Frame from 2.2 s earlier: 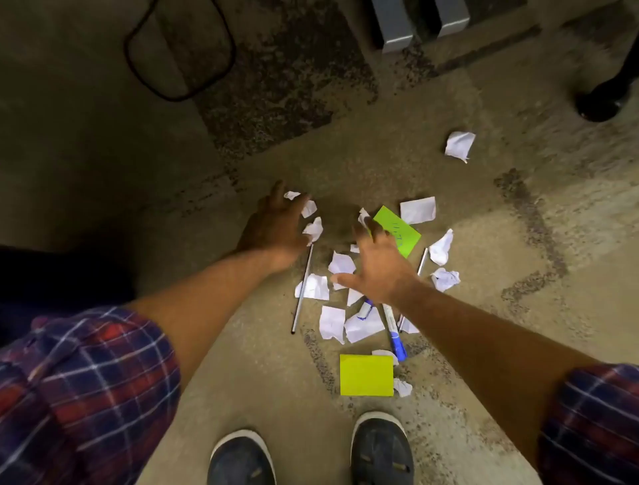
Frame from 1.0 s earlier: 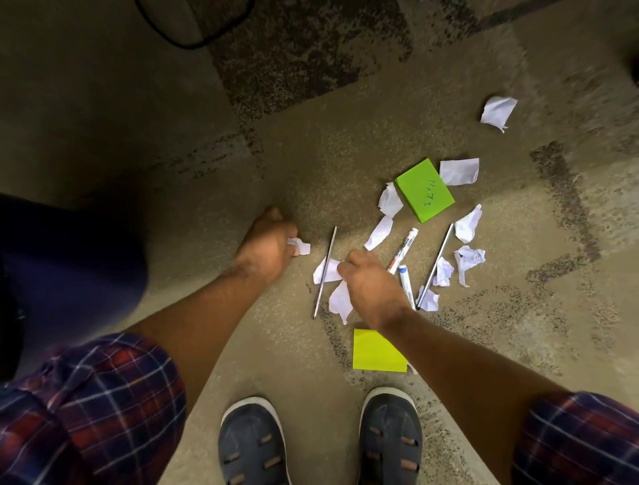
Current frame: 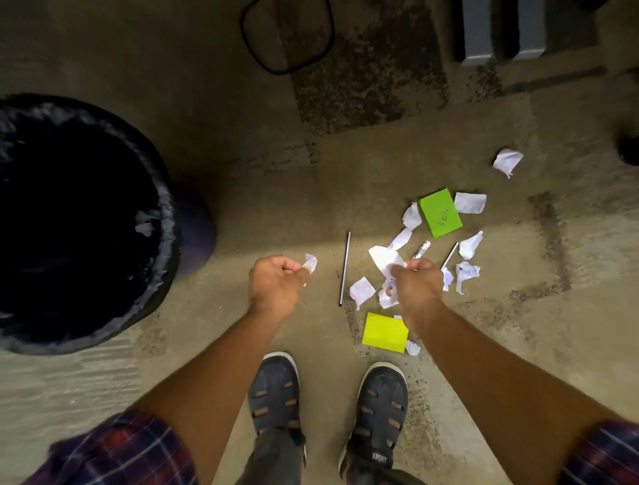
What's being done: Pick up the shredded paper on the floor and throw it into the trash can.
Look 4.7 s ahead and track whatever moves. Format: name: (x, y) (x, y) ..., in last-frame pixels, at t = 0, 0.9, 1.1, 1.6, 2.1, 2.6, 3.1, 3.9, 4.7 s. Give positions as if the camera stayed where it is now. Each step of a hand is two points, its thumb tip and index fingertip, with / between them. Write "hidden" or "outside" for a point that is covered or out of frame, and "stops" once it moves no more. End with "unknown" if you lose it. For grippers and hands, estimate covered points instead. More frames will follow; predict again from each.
small white paper scraps: (310, 264) (18, 287) (11, 277) hidden hidden hidden hidden hidden hidden
bunch of white paper scraps: (387, 264) (67, 239) (51, 244) hidden hidden hidden hidden hidden hidden
flat white paper scraps: (393, 294) (393, 294) (393, 294) (393, 294) (393, 294) (393, 294) (393, 294) (399, 295) (374, 321)
crumpled white paper scraps: (466, 273) (466, 273) (466, 273) (466, 273) (466, 273) (466, 273) (459, 259) (434, 300) (460, 328)
left hand: (313, 261)/(304, 277) (21, 288)/(32, 292) outside/(2, 287) outside/(17, 270) (314, 310)/(306, 293) (375, 299)/(373, 271) (398, 300)/(375, 280) (389, 304)/(390, 304) (376, 334)/(368, 339)
right hand: (393, 270)/(402, 268) (80, 235)/(80, 229) (64, 218)/(76, 222) (110, 235)/(122, 235) (392, 317)/(402, 297) (465, 283)/(487, 247) (437, 288)/(463, 250) (431, 310)/(435, 292) (451, 330)/(460, 322)

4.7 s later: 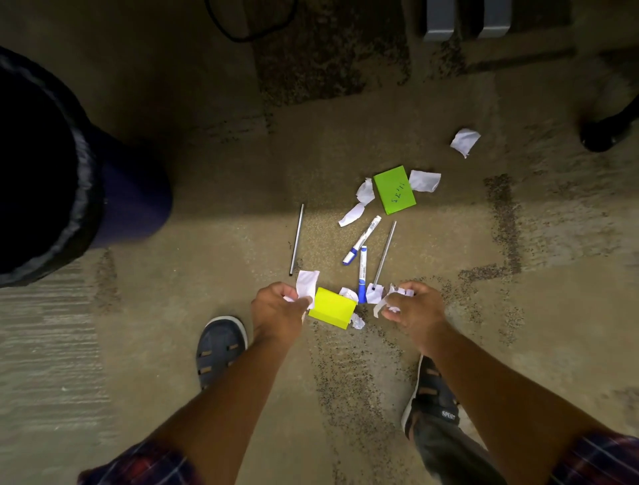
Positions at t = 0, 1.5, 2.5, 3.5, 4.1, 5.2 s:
curved white paper scrap: (348, 294) (348, 294) (348, 294) (348, 269) (314, 295) (327, 227)
small white paper scraps: (374, 294) (374, 294) (374, 294) (368, 310) (356, 314) hidden
left hand: (308, 298)/(297, 301) outside (315, 291)/(317, 281) (351, 268)/(341, 272) (311, 286)/(304, 286) (340, 226)/(340, 229)
right hand: (383, 299)/(391, 292) outside/(15, 170) (398, 290)/(399, 287) (370, 314)/(373, 315) (350, 315)/(361, 321) (383, 221)/(382, 221)

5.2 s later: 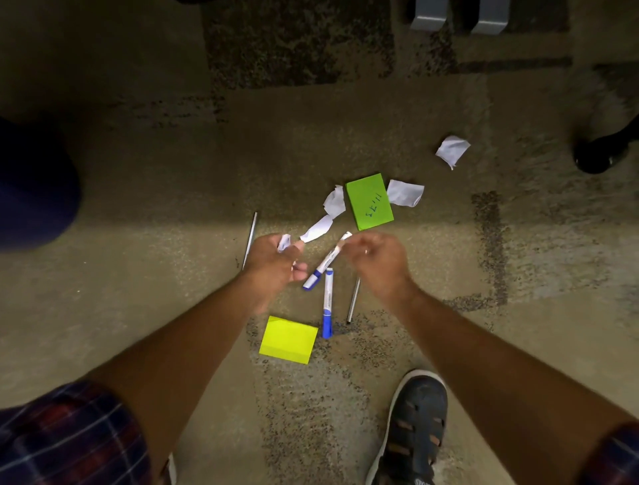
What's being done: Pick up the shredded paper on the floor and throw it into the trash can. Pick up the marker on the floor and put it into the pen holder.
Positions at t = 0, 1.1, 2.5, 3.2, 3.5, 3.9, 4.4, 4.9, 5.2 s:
curved white paper scrap: (285, 243) (305, 191) (3, 269) hidden hidden hidden hidden hidden hidden
rectangular white paper scrap: (405, 193) (448, 151) (186, 211) hidden hidden hidden hidden hidden hidden
crumpled square paper scrap: (452, 151) (448, 156) (209, 208) hidden hidden hidden hidden hidden hidden
crumpled white paper scrap: (334, 202) (300, 193) (68, 267) hidden hidden hidden hidden hidden hidden
long white paper scrap: (318, 229) (318, 229) (67, 248) hidden hidden hidden hidden hidden hidden
white marker with blue cap: (327, 303) (327, 303) (327, 303) (327, 303) (327, 303) (327, 303) (327, 303) (330, 294) (348, 287)
left hand: (300, 243)/(300, 248) (308, 193)/(304, 195) (79, 246)/(84, 224) outside outside outside (282, 287)/(286, 278) (314, 293)/(311, 290) (306, 289)/(304, 286)
right hand: (354, 240)/(352, 241) (436, 156)/(443, 154) (176, 223)/(161, 193) outside outside (148, 296)/(160, 269) (344, 319)/(347, 310) (327, 312)/(333, 310) (343, 306)/(349, 307)

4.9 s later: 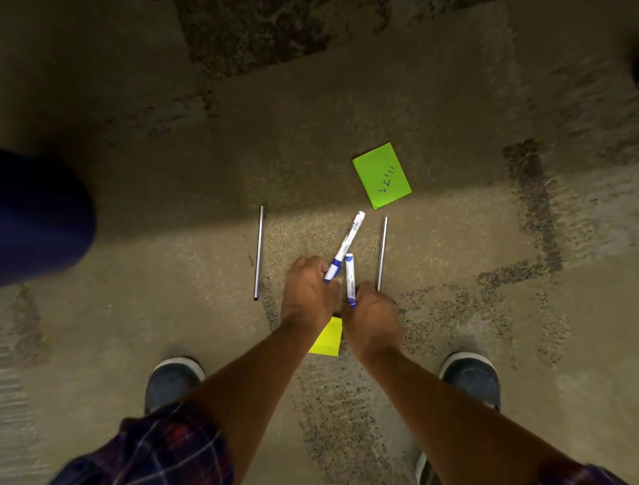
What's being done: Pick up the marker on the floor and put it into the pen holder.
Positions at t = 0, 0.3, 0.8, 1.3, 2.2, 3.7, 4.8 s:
white marker with blue cap: (344, 246) (339, 249) (287, 224) hidden hidden hidden hidden
white marker with blue cap: (350, 281) (367, 272) (392, 233) hidden hidden hidden hidden
left hand: (333, 282)/(330, 279) (322, 279)/(319, 276) (250, 261)/(244, 226) unknown
right hand: (350, 300)/(357, 298) (364, 293)/(371, 294) (389, 245)/(395, 232) unknown

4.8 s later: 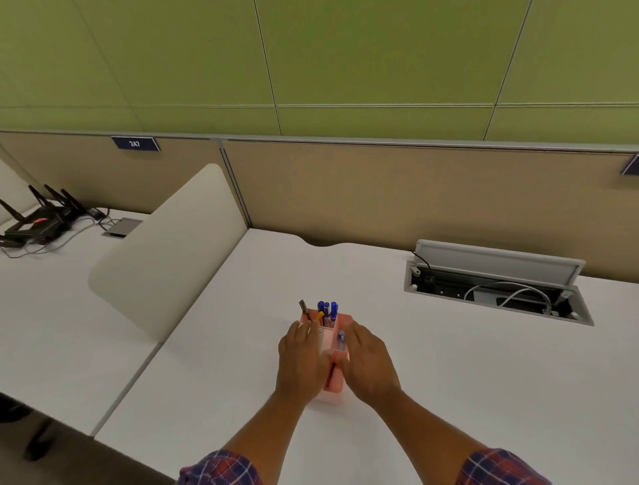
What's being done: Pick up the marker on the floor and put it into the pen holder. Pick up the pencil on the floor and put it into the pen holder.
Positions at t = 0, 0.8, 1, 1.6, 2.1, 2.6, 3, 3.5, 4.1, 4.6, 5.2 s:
left hand: (334, 347)/(318, 323) outside outside outside outside outside outside outside outside outside outside
right hand: (338, 350)/(345, 330) outside outside outside outside outside outside outside outside outside outside

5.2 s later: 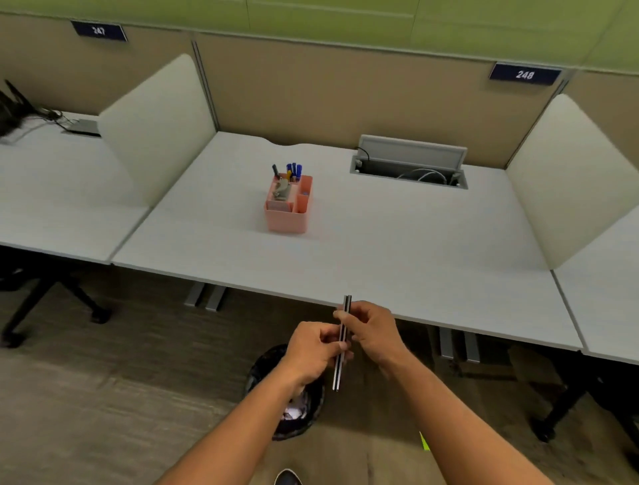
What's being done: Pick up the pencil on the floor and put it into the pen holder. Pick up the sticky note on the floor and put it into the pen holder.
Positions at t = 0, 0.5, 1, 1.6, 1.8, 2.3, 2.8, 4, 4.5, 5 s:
silver striped pencil: (340, 342) (305, 284) (314, 184) (307, 194) (304, 200) (300, 194) (300, 194) (300, 194) hidden hidden
silver striped pencil: (344, 342) (308, 283) (317, 185) (309, 194) (306, 200) (302, 194) (302, 194) (302, 194) hidden hidden
left hand: (345, 345)/(352, 335) (308, 282)/(312, 273) (300, 204)/(303, 199) (280, 203)/(282, 200) (278, 203)/(280, 200) (282, 205)/(286, 204) (315, 233)/(305, 221) (440, 422)/(426, 391) (405, 469)/(404, 444) outside/(391, 478)
right hand: (339, 312)/(337, 312) (308, 253)/(305, 251) (321, 167)/(319, 166) (312, 186)/(312, 188) (306, 192)/(308, 196) (322, 202)/(329, 200) (329, 240)/(345, 221) (505, 457)/(522, 431) (460, 469)/(473, 454) (428, 450)/(439, 448)

